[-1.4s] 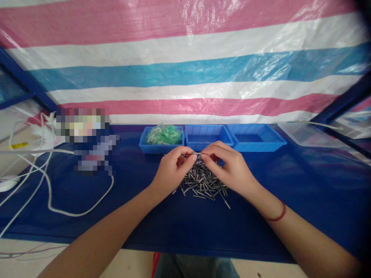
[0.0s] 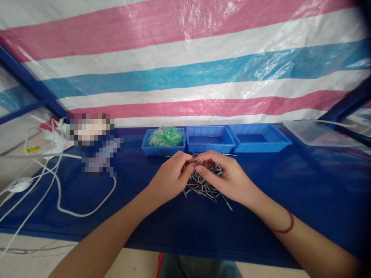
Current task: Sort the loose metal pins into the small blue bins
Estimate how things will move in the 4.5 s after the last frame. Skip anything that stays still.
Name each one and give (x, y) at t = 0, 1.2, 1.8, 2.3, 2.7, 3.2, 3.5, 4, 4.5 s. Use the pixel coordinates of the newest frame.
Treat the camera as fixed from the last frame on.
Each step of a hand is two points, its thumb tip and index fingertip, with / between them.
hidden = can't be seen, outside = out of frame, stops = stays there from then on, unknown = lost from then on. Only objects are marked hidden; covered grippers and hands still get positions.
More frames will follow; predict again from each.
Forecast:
thin metal pin: (194, 162) (214, 135) hidden hidden hidden hidden hidden hidden hidden
left hand: (194, 165)/(194, 168) (201, 173)/(202, 167) (206, 184)/(205, 184) (213, 200)/(211, 192) (213, 196)/(209, 193) (210, 194)/(204, 191) (211, 191)/(206, 189) (202, 176)/(203, 176) (208, 190)/(203, 189)
right hand: (200, 168)/(196, 166) (220, 138)/(220, 140) (212, 151)/(208, 151) (207, 157)/(204, 160) (206, 158)/(203, 161) (205, 159)/(202, 162) (204, 159)/(202, 164) (207, 158)/(204, 162) (208, 158)/(203, 162)

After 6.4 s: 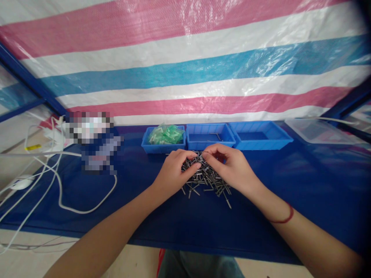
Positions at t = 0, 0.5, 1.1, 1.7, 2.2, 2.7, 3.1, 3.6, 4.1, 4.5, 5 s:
thin metal pin: hidden hidden hidden (197, 158) (200, 157) (212, 138) hidden hidden hidden hidden hidden
left hand: (198, 165)/(197, 159) (209, 201)/(205, 191) (204, 177)/(202, 178) (195, 159)/(197, 159) (198, 163)/(196, 162) (198, 167)/(197, 168) (197, 188)/(194, 187) (202, 187)/(197, 184) (199, 182)/(194, 181) (195, 160)/(194, 163) (200, 164)/(201, 163)
right hand: (204, 155)/(203, 158) (208, 153)/(206, 150) (210, 154)/(206, 155) (200, 160)/(199, 161) (203, 161)/(197, 161) (216, 138)/(217, 135) (215, 147)/(210, 148) (211, 151)/(207, 152) (210, 153)/(206, 155) (201, 162)/(196, 161) (203, 159)/(201, 159)

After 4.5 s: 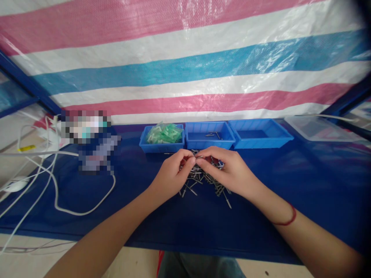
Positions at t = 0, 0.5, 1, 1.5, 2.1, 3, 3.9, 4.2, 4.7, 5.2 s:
thin metal pin: (195, 157) (199, 155) (199, 156) (212, 134) hidden hidden hidden hidden hidden hidden
thin metal pin: hidden hidden hidden (197, 182) (197, 173) (196, 159) (207, 140) hidden hidden hidden
left hand: (194, 160)/(193, 163) (199, 164)/(200, 162) (196, 160)/(193, 158) (194, 183)/(196, 182) (199, 172)/(195, 174) (195, 158)/(192, 157) (198, 163)/(196, 152) (211, 194)/(208, 181) (203, 184)/(200, 183) (194, 160)/(195, 160)
right hand: (200, 162)/(195, 161) (202, 159)/(201, 159) (204, 160)/(202, 164) (218, 138)/(218, 135) (207, 156)/(203, 159) (197, 164)/(196, 168) (210, 144)/(211, 148) (216, 137)/(218, 138) (209, 152)/(205, 155) (196, 167)/(195, 170)

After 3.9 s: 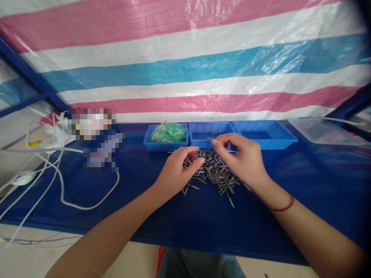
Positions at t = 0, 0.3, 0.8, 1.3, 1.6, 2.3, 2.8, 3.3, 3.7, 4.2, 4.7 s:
thin metal pin: hidden hidden hidden hidden (202, 154) (201, 154) (214, 135) hidden hidden hidden hidden
left hand: (202, 161)/(200, 151) (214, 192)/(211, 180) (206, 183)/(203, 181) (198, 159)/(199, 158) (199, 160)/(202, 155) (198, 160)/(196, 158) (206, 173)/(206, 167) (206, 180)/(204, 180) (204, 184)/(201, 179) (202, 174)/(199, 175) (204, 176)/(200, 176)
right hand: (215, 143)/(216, 147) (220, 137)/(221, 138) (213, 151)/(209, 154) (200, 165)/(198, 169) (204, 156)/(204, 157) (205, 158)/(203, 157) (218, 137)/(217, 135) (210, 151)/(205, 150) (208, 155)/(204, 157) (207, 156)/(205, 160) (207, 157)/(205, 163)

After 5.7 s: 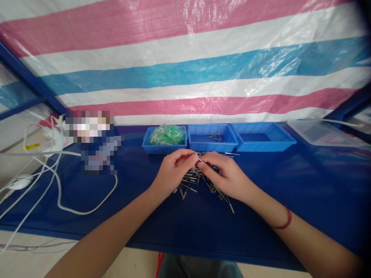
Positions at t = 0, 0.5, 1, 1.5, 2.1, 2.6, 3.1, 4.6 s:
thin metal pin: (199, 159) (198, 156) (217, 134) hidden hidden hidden hidden hidden
left hand: (198, 157)/(198, 157) (196, 158)/(198, 155) (195, 160)/(196, 155) (206, 185)/(210, 181) (208, 174)/(207, 175) (194, 161)/(197, 152) (195, 160)/(197, 159) (215, 193)/(209, 187)
right hand: (200, 165)/(197, 171) (200, 162)/(201, 166) (217, 139)/(220, 140) (221, 142)/(217, 142) (206, 156)/(205, 165) (200, 161)/(199, 170) (199, 160)/(199, 163) (208, 152)/(203, 154)

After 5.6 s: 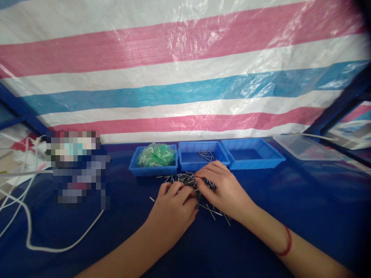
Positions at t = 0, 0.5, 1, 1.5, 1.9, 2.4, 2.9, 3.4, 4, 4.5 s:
thin metal pin: hidden hidden hidden (190, 186) (189, 183) (205, 153) hidden hidden hidden hidden
left hand: (197, 208)/(197, 206) (197, 211)/(196, 206) (196, 201)/(197, 202) (187, 188)/(189, 186) (184, 183)/(188, 182) (196, 200)/(200, 188) (201, 214)/(199, 212) (200, 215)/(198, 210) (196, 213)/(196, 207) (195, 215)/(194, 208)
right hand: (199, 180)/(196, 183) (198, 180)/(195, 184) (199, 181)/(195, 186) (191, 190)/(189, 195) (191, 188)/(191, 191) (207, 159)/(209, 161) (205, 167)/(203, 168) (200, 179)/(196, 181) (197, 188)/(195, 194) (199, 186)/(199, 191)

